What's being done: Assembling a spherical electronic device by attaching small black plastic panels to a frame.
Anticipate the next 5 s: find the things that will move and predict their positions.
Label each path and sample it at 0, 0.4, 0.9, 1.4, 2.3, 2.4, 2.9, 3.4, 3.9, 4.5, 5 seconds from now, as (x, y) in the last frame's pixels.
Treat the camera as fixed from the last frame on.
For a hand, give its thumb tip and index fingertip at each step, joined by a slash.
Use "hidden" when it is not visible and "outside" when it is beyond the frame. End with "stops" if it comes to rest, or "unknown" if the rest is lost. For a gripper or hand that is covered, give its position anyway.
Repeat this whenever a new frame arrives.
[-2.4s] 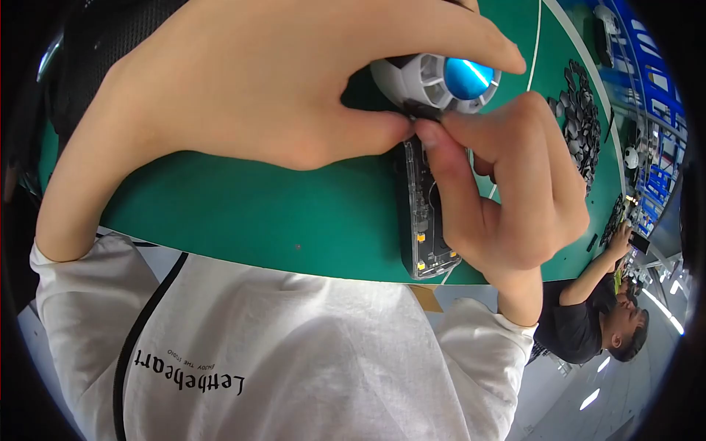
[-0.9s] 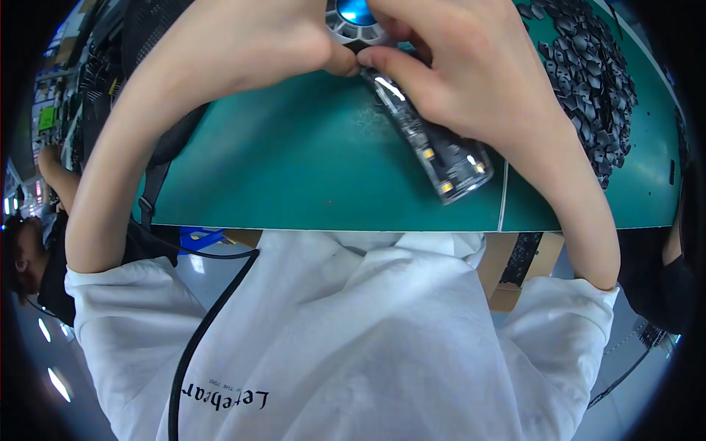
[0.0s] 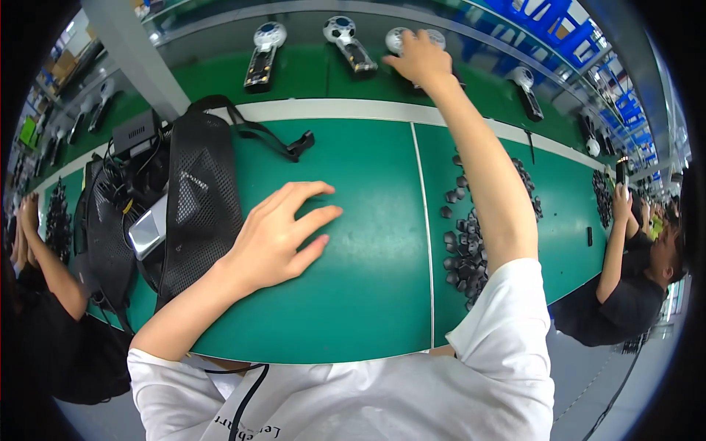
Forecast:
handheld fan with white ball head and clear handle: (419, 46) (358, 144) (314, 248) (282, 218) (270, 192) (277, 186) (295, 184) (282, 200) (264, 185) (281, 175) (338, 189)
black pentagonal plastic panel: hidden hidden (428, 133) (348, 190) (263, 185) (270, 177) (277, 176) (258, 186) (228, 176) (265, 184) hidden
black pentagonal plastic panel: hidden hidden hidden hidden hidden hidden hidden hidden hidden (370, 204) (316, 249)
left hand: (319, 238)/(336, 210) (301, 224)/(316, 181) (291, 254)/(309, 218) (252, 224)/(270, 195) (250, 202)/(260, 147) (255, 196)/(260, 142) (261, 190)/(245, 160) (212, 194)/(196, 165) (206, 195)/(200, 156) (222, 219)/(224, 156) (263, 250)/(294, 161)
right hand: (392, 54)/(407, 39) (389, 178)/(376, 145) (432, 138)/(435, 133) (349, 192)/(344, 190) (277, 185)/(276, 176) (288, 177)/(284, 168) (295, 169)/(294, 158) (270, 184)/(264, 175) (335, 128)/(343, 126) (375, 202)/(372, 208) (344, 263)/(336, 249)

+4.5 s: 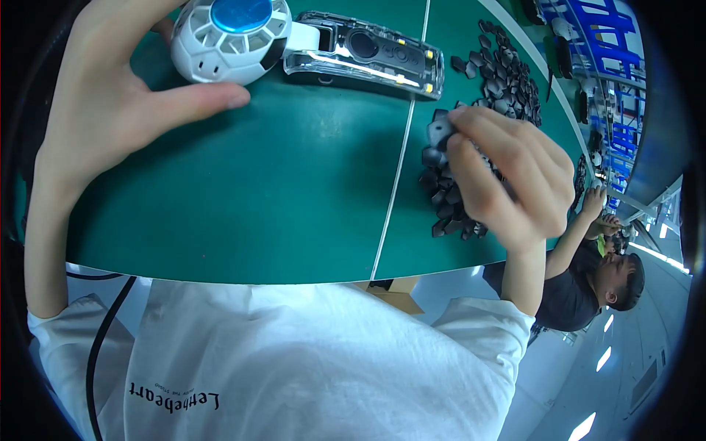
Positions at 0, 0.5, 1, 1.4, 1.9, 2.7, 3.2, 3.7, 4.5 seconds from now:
handheld fan with white ball head and clear handle: (303, 46) (404, 93) (443, 65) (399, 64) (413, 47) (418, 32) (427, 13) (453, 16) outside
black pentagonal plastic panel: (441, 131) (376, 186) (416, 200) (396, 173) (378, 80) (376, 58) (385, 18) (376, 4) (392, 15)
left hand: (192, 102)/(218, 5) (261, 159)/(356, 31) (362, 95)/(370, 26) (319, 92)/(329, 25) (332, 86)/(321, 48) (358, 54)/outside (370, 51)/outside (375, 31)/outside (356, 34)/outside
right hand: (445, 130)/(447, 139) (401, 209)/(416, 200) (418, 198)/(441, 208) (397, 185)/(410, 177) (384, 98)/(401, 73) (389, 68)/(419, 6) (423, 32)/outside (553, 120)/(557, 106) (560, 126)/(570, 115)

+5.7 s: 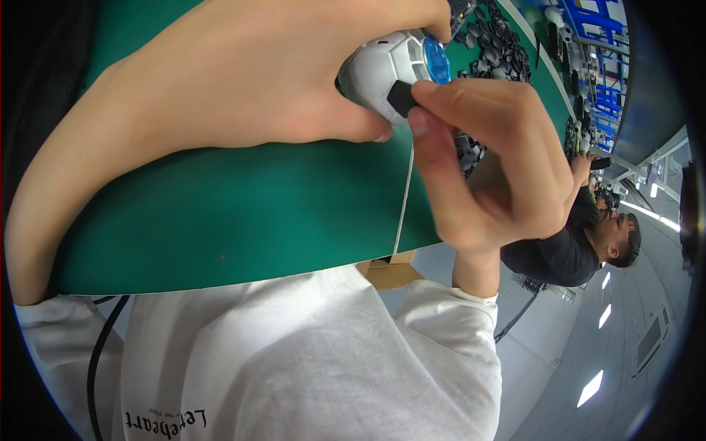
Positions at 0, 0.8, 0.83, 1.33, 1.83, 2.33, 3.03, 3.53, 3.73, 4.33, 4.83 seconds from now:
handheld fan with white ball head and clear handle: (403, 61) (441, 71) (447, 73) (382, 36) (318, 29) (362, 49) (406, 59) (420, 52) (435, 65) (407, 38) (444, 67)
black pentagonal plastic panel: (403, 98) (419, 111) (423, 112) (342, 82) (360, 74) (410, 81) hidden hidden hidden hidden hidden
black pentagonal plastic panel: hidden hidden hidden hidden (445, 57) (459, 86) (407, 92) (394, 92) (403, 100) (417, 79) (443, 76)
left hand: (386, 111)/(429, 45) (438, 124)/(445, 90) (438, 121)/(440, 89) (285, 101)/(401, 40) (296, 112)/(368, 12) (320, 82)/(371, 17) (393, 89)/(405, 54) (402, 76)/(407, 42) (403, 93)/(433, 33) (417, 54)/(408, 28) (498, 62)/(470, 44)
right hand: (419, 134)/(424, 104) (429, 129)/(448, 101) (429, 128)/(451, 96) (457, 101)/(476, 66) (448, 68)/(446, 52) (462, 103)/(456, 74) (420, 105)/(412, 71) (408, 105)/(440, 28) (415, 97)/(445, 50) (421, 97)/(452, 40) (418, 103)/(451, 41)

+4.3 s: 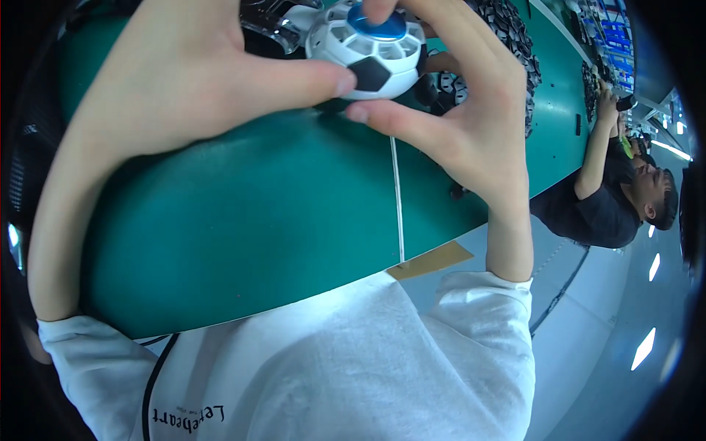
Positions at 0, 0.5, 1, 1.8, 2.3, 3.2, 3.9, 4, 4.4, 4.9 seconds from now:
handheld fan with white ball head and clear handle: (329, 39) (383, 54) (386, 14) (385, 36) (384, 32) (338, 4) (329, 42) (326, 47) (322, 44) (339, 43)
black pentagonal plastic panel: (368, 74) (397, 60) (426, 49) (395, 37) (398, 36) (411, 32) hidden hidden hidden hidden
black pentagonal plastic panel: hidden hidden hidden hidden hidden (447, 64) (384, 143) (380, 128) (363, 74) (370, 80)
left hand: (354, 48)/(337, 21) (456, 22)/(412, 12) outside/(402, 5) outside outside/(356, 0) (384, 39)/outside (317, 58)/(329, 30) (311, 62)/(329, 28) (329, 84)/(362, 20) (324, 79)/(313, 26)
right hand: (382, 92)/(396, 14) (379, 100)/(400, 15) (366, 82)/(382, 18) (345, 78)/(377, 22) (340, 75)/(371, 28) (445, 103)/(459, 60) (393, 142)/(384, 131) (384, 129)/(373, 108) (376, 103)/(374, 70) (371, 97)/(382, 58)

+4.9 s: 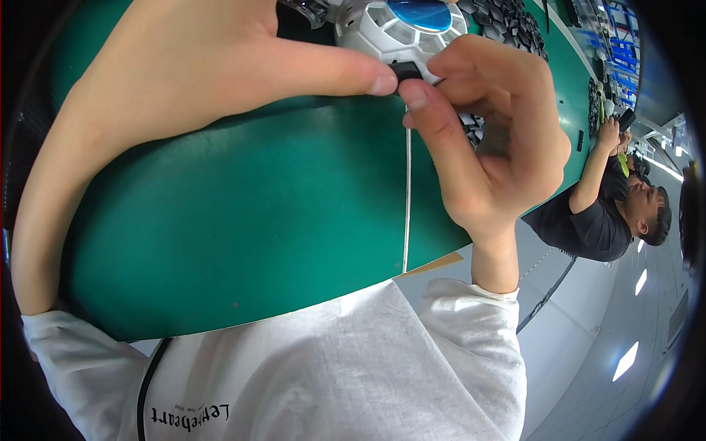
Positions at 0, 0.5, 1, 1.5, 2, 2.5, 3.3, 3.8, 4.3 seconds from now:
handheld fan with white ball head and clear handle: (375, 24) (380, 27) (409, 43) (382, 41) (329, 3) (342, 1) (320, 32) (347, 64) (363, 59)
black pentagonal plastic panel: (406, 73) (408, 68) (410, 67) (417, 45) (369, 26) (413, 18) hidden hidden hidden
black pentagonal plastic panel: hidden hidden hidden hidden hidden (459, 56) (431, 75) (411, 47) (433, 42)
left hand: (350, 62)/(344, 2) (339, 61)/(331, 8) (214, 14)/outside (179, 15)/outside (201, 21)/outside (315, 27)/outside (319, 16)/outside (320, 47)/(337, 14) (338, 37)/(347, 0)
right hand: (401, 91)/(428, 51) (412, 91)/(424, 63) (418, 93)/(457, 22) (438, 75)/(454, 19) (467, 80)/(461, 53) (467, 69)/(465, 41) (455, 97)/(442, 59) (421, 58)/(425, 46) (431, 46)/(467, 15)

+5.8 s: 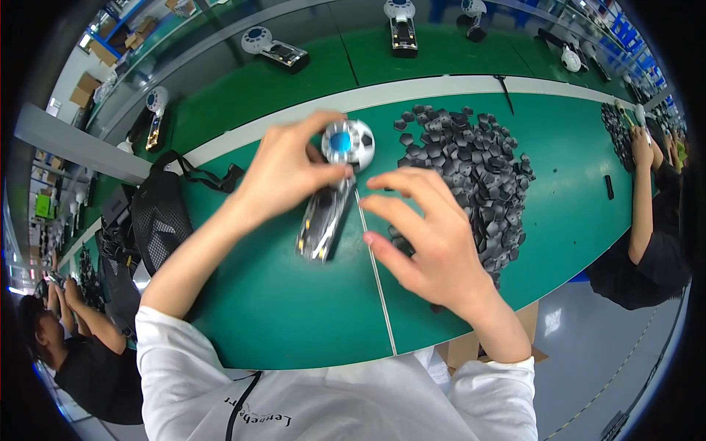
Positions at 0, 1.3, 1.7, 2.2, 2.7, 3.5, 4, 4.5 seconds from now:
handheld fan with white ball head and clear handle: hidden (266, 226) (293, 254) (307, 263) (329, 267) (304, 269) (315, 262) (314, 254)
black pentagonal plastic panel: hidden hidden (407, 133) (329, 246) (351, 234) (343, 270) (324, 235) (327, 220)
left hand: (340, 171)/(343, 124) (271, 282)/(296, 259) (282, 257)/(292, 229) (310, 263)/(306, 218) (328, 243)/(336, 204) (305, 240)/(305, 213) (313, 235)/(307, 205) (303, 227)/(291, 198)
right hand: (372, 236)/(366, 208) (441, 100)/(439, 95) (419, 139)/(414, 132) (341, 236)/(330, 241) (368, 237)/(352, 229) (356, 276)/(338, 288) (340, 240)/(318, 244) (337, 218)/(325, 188)

